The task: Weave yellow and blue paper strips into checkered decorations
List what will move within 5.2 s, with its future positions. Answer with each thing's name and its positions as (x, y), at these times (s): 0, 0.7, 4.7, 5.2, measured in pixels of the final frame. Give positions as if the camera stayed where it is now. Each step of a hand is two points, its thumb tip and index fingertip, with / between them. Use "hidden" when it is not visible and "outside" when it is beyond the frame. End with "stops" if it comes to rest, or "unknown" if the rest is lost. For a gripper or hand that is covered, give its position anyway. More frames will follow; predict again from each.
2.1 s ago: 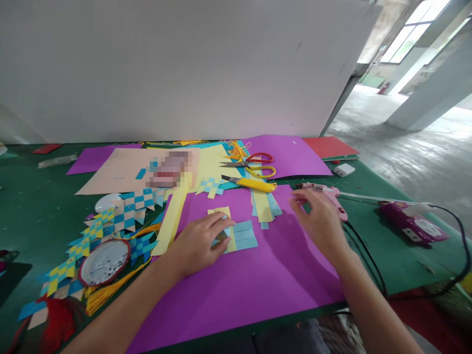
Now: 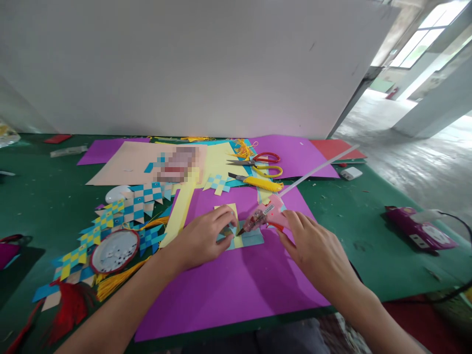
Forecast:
pink hot glue gun: (268, 213) (267, 214) hidden (335, 197)
left hand: (230, 233)/(236, 231) (229, 233)/(236, 230) (243, 232)/(247, 211) (242, 231)/(247, 211)

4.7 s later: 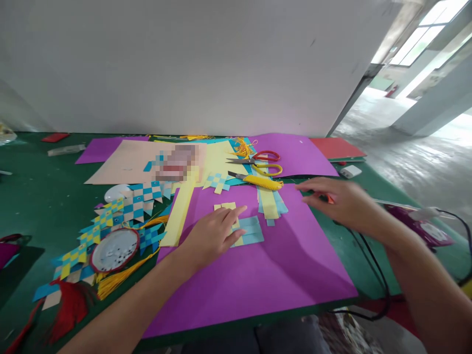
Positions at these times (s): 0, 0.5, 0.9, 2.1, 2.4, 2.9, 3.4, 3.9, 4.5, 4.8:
left hand: (243, 231)/(247, 209) (242, 230)/(246, 209) (242, 230)/(247, 209) (242, 229)/(249, 207) (242, 229)/(249, 207) (243, 229)/(249, 209) (242, 230)/(249, 211) (233, 220)/(238, 213) (240, 232)/(233, 230) (239, 232)/(234, 229)

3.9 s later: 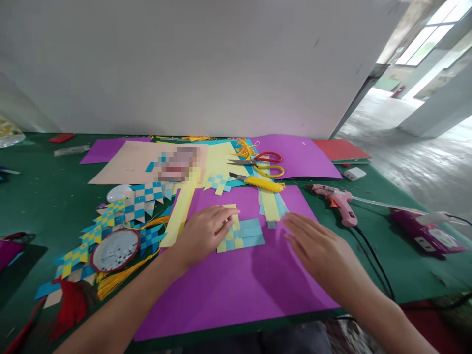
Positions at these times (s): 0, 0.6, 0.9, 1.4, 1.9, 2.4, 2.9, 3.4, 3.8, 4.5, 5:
small yellow and blue woven paper piece: (237, 232) (238, 230) (239, 230) (240, 230) (236, 232) (238, 229) (240, 232) (239, 234) (246, 230) (243, 224) (222, 198)
left hand: (234, 222)/(239, 215) (241, 235)/(234, 233) (240, 234)/(234, 231) (244, 237)/(234, 231) (229, 216)/(224, 212) (225, 200)/(224, 193) (230, 206)/(223, 191) (234, 216)/(228, 195) (238, 217)/(235, 195) (242, 223)/(237, 218) (223, 201)/(217, 190)
right hand: (293, 238)/(282, 227) (253, 239)/(259, 243) (252, 232)/(242, 224) (261, 217)/(256, 211) (253, 229)/(248, 219) (254, 230)/(253, 223) (254, 229)/(254, 225) (253, 229)/(252, 223) (249, 231)/(253, 231) (265, 209)/(266, 217) (307, 184)/(312, 194)

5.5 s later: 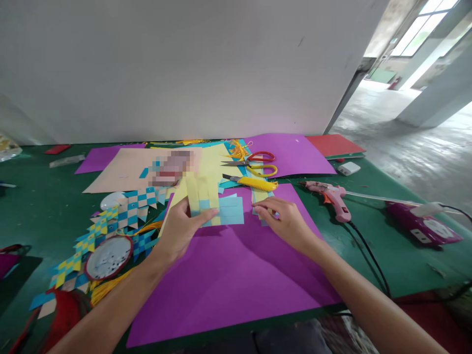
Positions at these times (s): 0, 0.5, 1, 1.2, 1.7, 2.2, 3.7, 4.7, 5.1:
small yellow and blue woven paper piece: (212, 203) (228, 215) (230, 218) (231, 218) (233, 222) (237, 228) (233, 221) (190, 185) (224, 203)
left hand: (217, 209)/(209, 198) (233, 223)/(227, 214) (234, 225)/(227, 217) (235, 226)/(227, 218) (236, 228)/(232, 223) (237, 228)/(234, 233) (234, 223)/(229, 230) (192, 193)/(187, 189) (226, 215)/(226, 208)
right hand: (256, 210)/(251, 211) (245, 225)/(254, 232) (243, 228)/(253, 233) (242, 230)/(243, 224) (243, 231)/(255, 234) (240, 233)/(245, 239) (246, 228)/(265, 237) (310, 168)/(271, 170) (255, 226)/(241, 207)

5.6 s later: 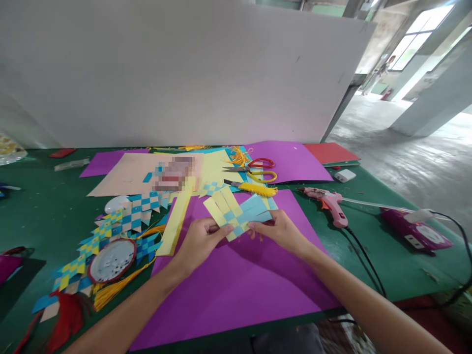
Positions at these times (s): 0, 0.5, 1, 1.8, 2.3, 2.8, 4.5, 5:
small yellow and blue woven paper piece: (237, 212) (237, 211) (241, 213) (245, 217) (246, 218) (242, 209) (239, 241) (232, 221)
left hand: (237, 226)/(237, 228) (240, 232)/(241, 231) (234, 227)/(236, 235) (225, 216)/(226, 234) (235, 225)/(232, 237) (232, 218)/(232, 227) (239, 238)/(237, 236) (228, 225)/(227, 217)
right hand: (248, 225)/(251, 232) (246, 225)/(246, 228) (243, 229)/(244, 235) (241, 237)/(242, 243) (244, 228)/(251, 233) (251, 219)/(256, 224) unknown

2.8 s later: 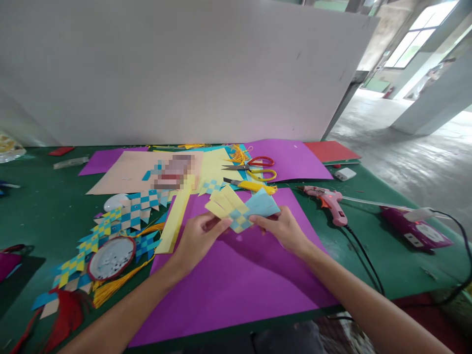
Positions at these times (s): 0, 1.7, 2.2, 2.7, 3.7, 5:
small yellow and blue woven paper piece: (240, 207) (238, 240) (230, 220) (232, 219) (230, 227) (235, 239)
scissors with red and yellow handles: (253, 168) (253, 168) (248, 167) (280, 149) (287, 254) (274, 259)
left hand: (230, 216)/(231, 225) (237, 236)/(236, 235) (226, 223)/(225, 215) (225, 222)/(225, 219) (225, 220)/(218, 214) (231, 226)/(231, 228)

